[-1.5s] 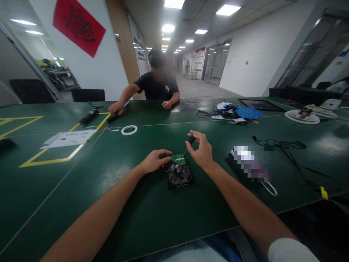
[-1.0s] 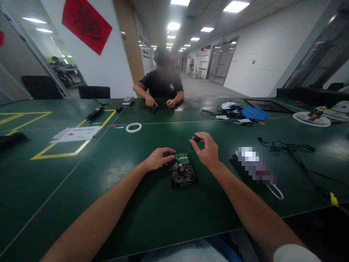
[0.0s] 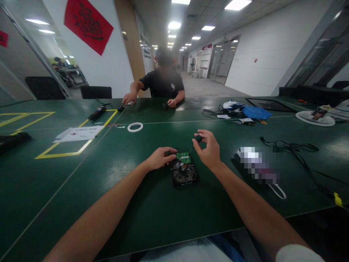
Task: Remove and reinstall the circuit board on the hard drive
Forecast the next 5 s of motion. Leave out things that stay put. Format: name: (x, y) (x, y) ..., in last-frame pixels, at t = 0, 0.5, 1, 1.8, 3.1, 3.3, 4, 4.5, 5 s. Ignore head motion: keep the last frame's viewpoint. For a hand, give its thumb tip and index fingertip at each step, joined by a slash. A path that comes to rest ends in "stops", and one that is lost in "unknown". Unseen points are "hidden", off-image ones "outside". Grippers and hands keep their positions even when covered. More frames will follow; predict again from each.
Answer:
black hard drive: (184, 170) (184, 171) (184, 171) (184, 170) (187, 171) (187, 170) (187, 169) (190, 163) (190, 163)
small dark-handled screwdriver: (197, 140) (195, 139) (197, 138) (199, 143) (196, 138) (197, 142) (203, 142) (204, 147) (200, 147)
left hand: (177, 157)/(178, 152) (177, 156)/(178, 152) (177, 156)/(177, 151) (176, 156)/(180, 154) (177, 174)/(182, 156) (177, 174)/(183, 156) (176, 174)/(182, 156) (182, 172)/(183, 154) (182, 171)/(183, 154)
right hand: (195, 141)/(198, 134) (193, 142)/(197, 132) (195, 140)/(198, 133) (192, 142)/(195, 137) (195, 141)/(196, 128) (192, 143)/(194, 132) (197, 138)/(199, 139) (200, 149)/(201, 149) (197, 149)/(199, 151)

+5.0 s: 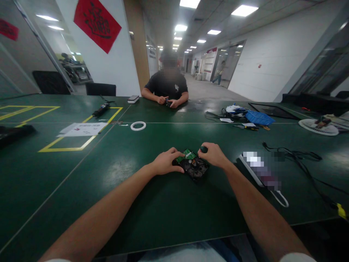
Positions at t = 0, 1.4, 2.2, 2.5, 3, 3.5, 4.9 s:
left hand: (184, 172)/(185, 156) (184, 172)/(185, 155) (183, 172)/(185, 155) (184, 172)/(185, 155) (185, 172)/(185, 156) (188, 175)/(186, 159) (181, 163)/(184, 159)
right hand: (200, 152)/(201, 153) (195, 156)/(194, 155) (194, 156)/(194, 157) (194, 156)/(194, 156) (198, 146)/(198, 147) (212, 136)/(206, 142) (207, 137)/(198, 141)

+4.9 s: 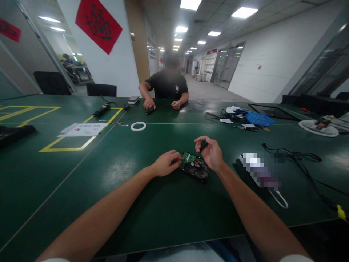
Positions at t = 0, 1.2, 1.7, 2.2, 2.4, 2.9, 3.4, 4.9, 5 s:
small dark-handled screwdriver: (202, 146) (205, 145) (206, 146) (203, 146) (201, 147) (201, 147) (199, 148) (157, 144) (159, 145)
left hand: (181, 163)/(184, 160) (180, 163)/(183, 160) (180, 162)/(183, 160) (179, 162)/(183, 160) (179, 162)/(183, 160) (179, 162)/(183, 160) (179, 162)/(184, 159) (168, 142)/(165, 144) (169, 143)/(167, 145)
right hand: (207, 137)/(198, 141) (209, 138)/(200, 139) (209, 138)/(204, 139) (206, 139)/(202, 140) (206, 139)/(202, 141) (206, 139)/(202, 142) (200, 139)/(197, 139) (194, 176)/(202, 150) (194, 174)/(203, 149)

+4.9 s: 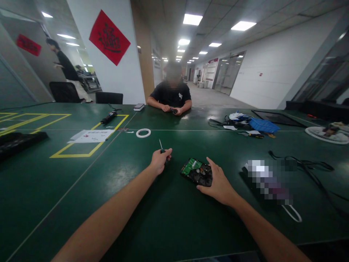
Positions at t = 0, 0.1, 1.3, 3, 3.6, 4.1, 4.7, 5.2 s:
black hard drive: (198, 172) (198, 172) (203, 167) (264, 149) (263, 149) (231, 142) (196, 170) (181, 172)
green circuit board: (191, 167) (192, 165) (201, 154) (258, 142) (245, 150) stops
small dark-handled screwdriver: (162, 151) (164, 152) (183, 163) (178, 161) (178, 161) (177, 162) (190, 175) (170, 173)
left hand: (173, 149)/(170, 151) (174, 150)/(172, 152) (193, 159)/(189, 169) (187, 160)/(187, 165) (187, 160)/(187, 165) (185, 160)/(185, 160) (202, 188)/(182, 158) (175, 188)/(172, 154)
right hand: (200, 184)/(208, 158) (200, 183)/(209, 157) (215, 158)/(197, 159) (268, 139)/(263, 145) (264, 138)/(260, 147) (240, 136)/(235, 136) (203, 162)/(201, 181) (248, 151)/(244, 146)

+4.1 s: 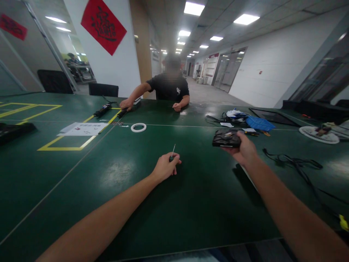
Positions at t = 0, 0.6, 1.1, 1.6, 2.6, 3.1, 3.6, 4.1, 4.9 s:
black hard drive: (227, 138) (190, 165) (176, 167) (174, 166) (174, 167) (173, 166) (174, 166) (175, 167) (170, 158)
green circuit board: (241, 147) (241, 147) (240, 147) (239, 149) hidden hidden (231, 139) (203, 145) (187, 155)
small dark-handled screwdriver: (172, 157) (184, 170) (164, 168) (159, 165) (159, 165) (159, 164) (159, 165) (163, 167) (147, 156)
left hand: (180, 156)/(180, 156) (195, 183)/(177, 154) (169, 183)/(167, 149) (167, 180)/(165, 148) (166, 179)/(166, 151) (166, 179)/(166, 151) (166, 180)/(166, 152) (169, 182)/(166, 152) (152, 157)/(150, 151)
right hand: (236, 132)/(231, 133) (198, 158)/(195, 177) (244, 148)/(239, 143) (245, 148)/(236, 142) unknown

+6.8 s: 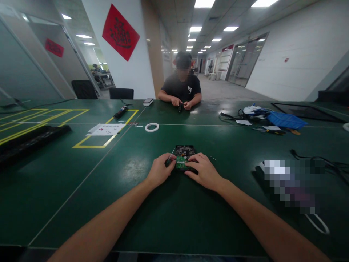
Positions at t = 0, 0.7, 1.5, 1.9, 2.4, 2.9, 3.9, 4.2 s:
black hard drive: (185, 156) (186, 158) (186, 159) (188, 160) (188, 163) (187, 166) (188, 173) (191, 170)
green circuit board: (182, 163) (185, 164) (186, 164) (185, 167) (183, 167) (178, 166) (180, 170) hidden
small dark-handled screwdriver: (168, 161) (166, 160) (177, 166) (173, 166) (176, 171) (173, 167) (173, 169) (173, 157)
left hand: (175, 161)/(176, 159) (172, 158)/(172, 161) (184, 173)/(182, 160) (180, 172)/(184, 162) (185, 181)/(182, 161) (180, 181)/(181, 159) (181, 184)/(182, 160) (177, 152)/(188, 151)
right hand: (187, 173)/(184, 166) (219, 160)/(218, 158) (217, 161)/(217, 161) (218, 161)/(218, 161) (212, 153)/(211, 154) (206, 163)/(206, 164) (197, 159)/(194, 159) (179, 179)/(179, 167)

